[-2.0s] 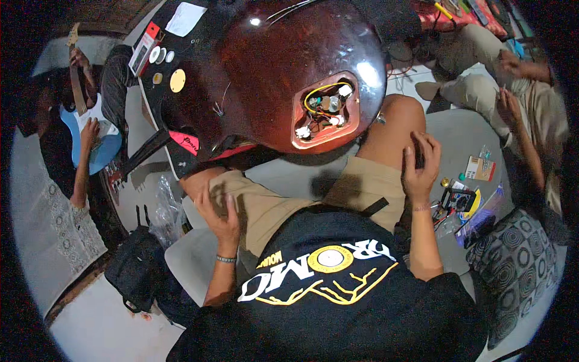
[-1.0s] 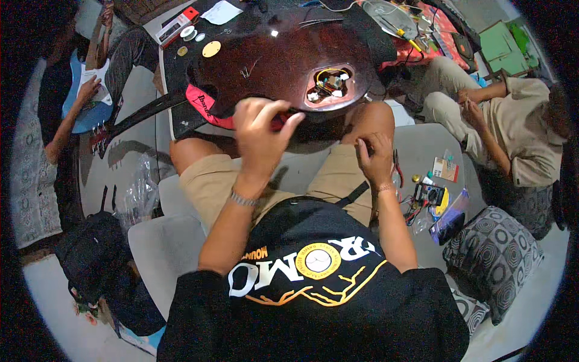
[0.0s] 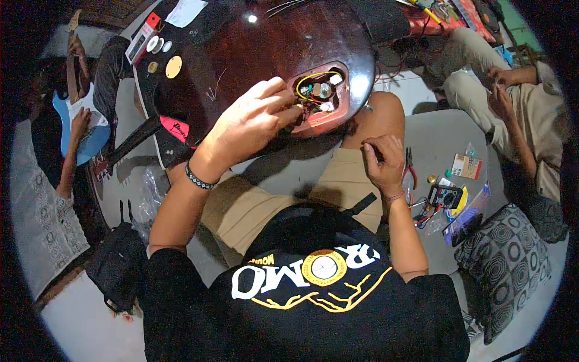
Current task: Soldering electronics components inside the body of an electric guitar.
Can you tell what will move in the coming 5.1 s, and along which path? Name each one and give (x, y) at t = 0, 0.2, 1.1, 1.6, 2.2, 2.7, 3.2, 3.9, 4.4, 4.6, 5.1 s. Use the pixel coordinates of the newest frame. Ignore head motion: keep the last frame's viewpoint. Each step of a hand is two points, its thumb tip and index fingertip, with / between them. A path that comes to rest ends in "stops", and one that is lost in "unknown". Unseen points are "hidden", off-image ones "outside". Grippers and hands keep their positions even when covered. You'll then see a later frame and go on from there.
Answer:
left hand: (284, 126)/(297, 110) (289, 125)/(297, 105) (292, 119)/(297, 104) (290, 114)/(286, 107) (265, 113)/(261, 104) (288, 122)/(282, 113) (296, 117)/(291, 107) (293, 118)/(293, 102) (289, 121)/(286, 106) (290, 122)/(284, 112) (298, 122)/(288, 115)
right hand: (367, 145)/(368, 144) (369, 144)/(369, 144) (331, 124)/(330, 111) (310, 117)/(314, 111) (301, 117)/(307, 106) (306, 110)/(313, 101) (316, 111)/(313, 101) (337, 105)/(322, 95) (321, 116)/(309, 105) (327, 111)/(317, 101) (311, 120)/(311, 110)

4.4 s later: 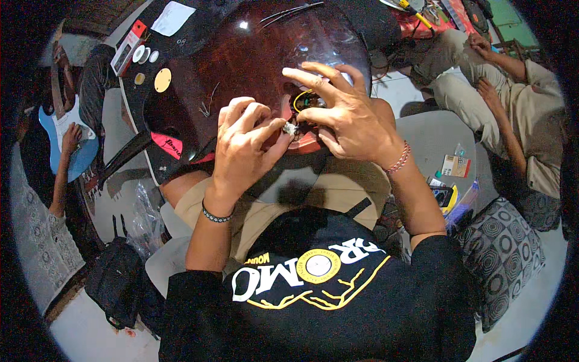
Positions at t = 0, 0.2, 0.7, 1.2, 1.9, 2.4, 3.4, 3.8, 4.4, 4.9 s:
small white and metal wired potentiometer: (290, 129) (290, 131) (295, 130) (300, 128) (295, 120) (289, 119) (298, 123) (299, 120) (295, 125) (295, 123)
left hand: (284, 136)/(281, 121) (286, 136)/(280, 127) (294, 136)/(283, 130) (289, 137)/(284, 128) (286, 128)/(284, 116) (280, 121)/(277, 112) (288, 122)/(287, 115) (293, 132)/(292, 122) (297, 133)/(287, 126) (292, 137)/(287, 127)
right hand: (316, 130)/(304, 119) (322, 124)/(312, 115) (306, 134)/(306, 124) (312, 128)/(314, 121) (368, 141)/(374, 128) (385, 139)/(390, 132) (303, 126)/(306, 115) (302, 128)/(312, 122) (355, 143)/(358, 135) (371, 152)/(373, 144)

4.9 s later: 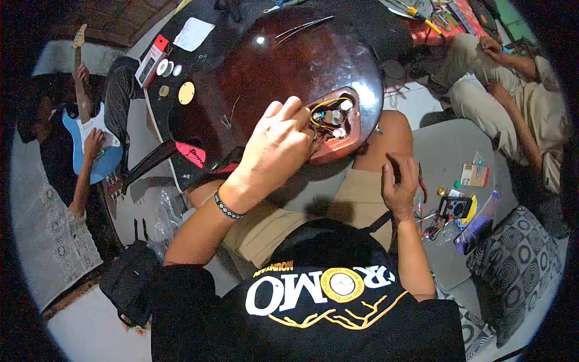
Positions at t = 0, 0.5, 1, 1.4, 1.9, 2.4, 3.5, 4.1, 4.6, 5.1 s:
left hand: (311, 149)/(306, 138) (321, 148)/(313, 141) (316, 148)/(312, 136) (310, 147)/(308, 135) (307, 145)/(308, 132) (309, 149)/(310, 136) (308, 132)/(305, 125) (312, 129)/(312, 117) (300, 163)/(303, 141) (309, 179)/(319, 151)
right hand: (390, 164)/(391, 155) (390, 163)/(391, 154) (390, 163)/(392, 155) (390, 163)/(391, 155) (389, 163)/(392, 154) (389, 163)/(390, 153) (388, 160)/(391, 151) (326, 142)/(326, 128) (333, 136)/(325, 122) (334, 134)/(325, 120)

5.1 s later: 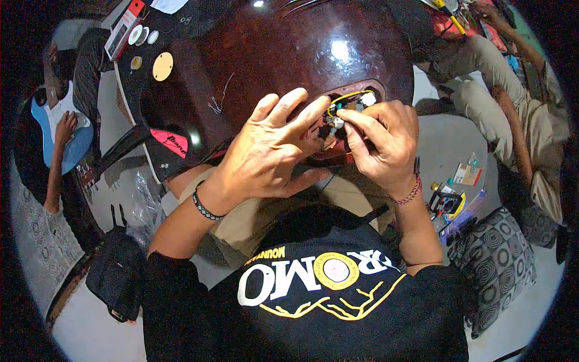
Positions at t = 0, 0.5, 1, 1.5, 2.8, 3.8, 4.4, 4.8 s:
small white and metal wired potentiometer: (336, 123) (339, 119) (336, 119) (335, 111) stops
left hand: (313, 174)/(327, 144) (314, 171)/(328, 138) (294, 142)/(305, 123) (324, 123)/(336, 96) stops
right hand: (349, 128)/(343, 112) (352, 125)/(344, 109) (349, 126)/(343, 110) (343, 150)/(344, 142) (353, 156)/(368, 141) (351, 162)/(356, 150) (349, 159)/(354, 148) (348, 157)/(353, 147)

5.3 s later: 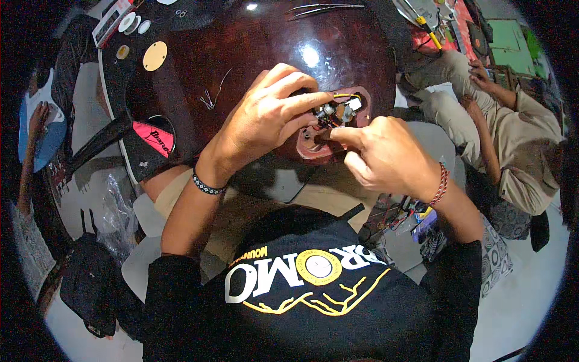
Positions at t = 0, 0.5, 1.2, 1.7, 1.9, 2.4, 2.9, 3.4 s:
right hand: (352, 152)/(339, 137) (346, 118)/(346, 105) (333, 153)/(338, 150) (331, 162)/(340, 155) (325, 175)/(338, 162) (314, 165)/(329, 155) (307, 170)/(320, 149) (311, 163)/(323, 151)

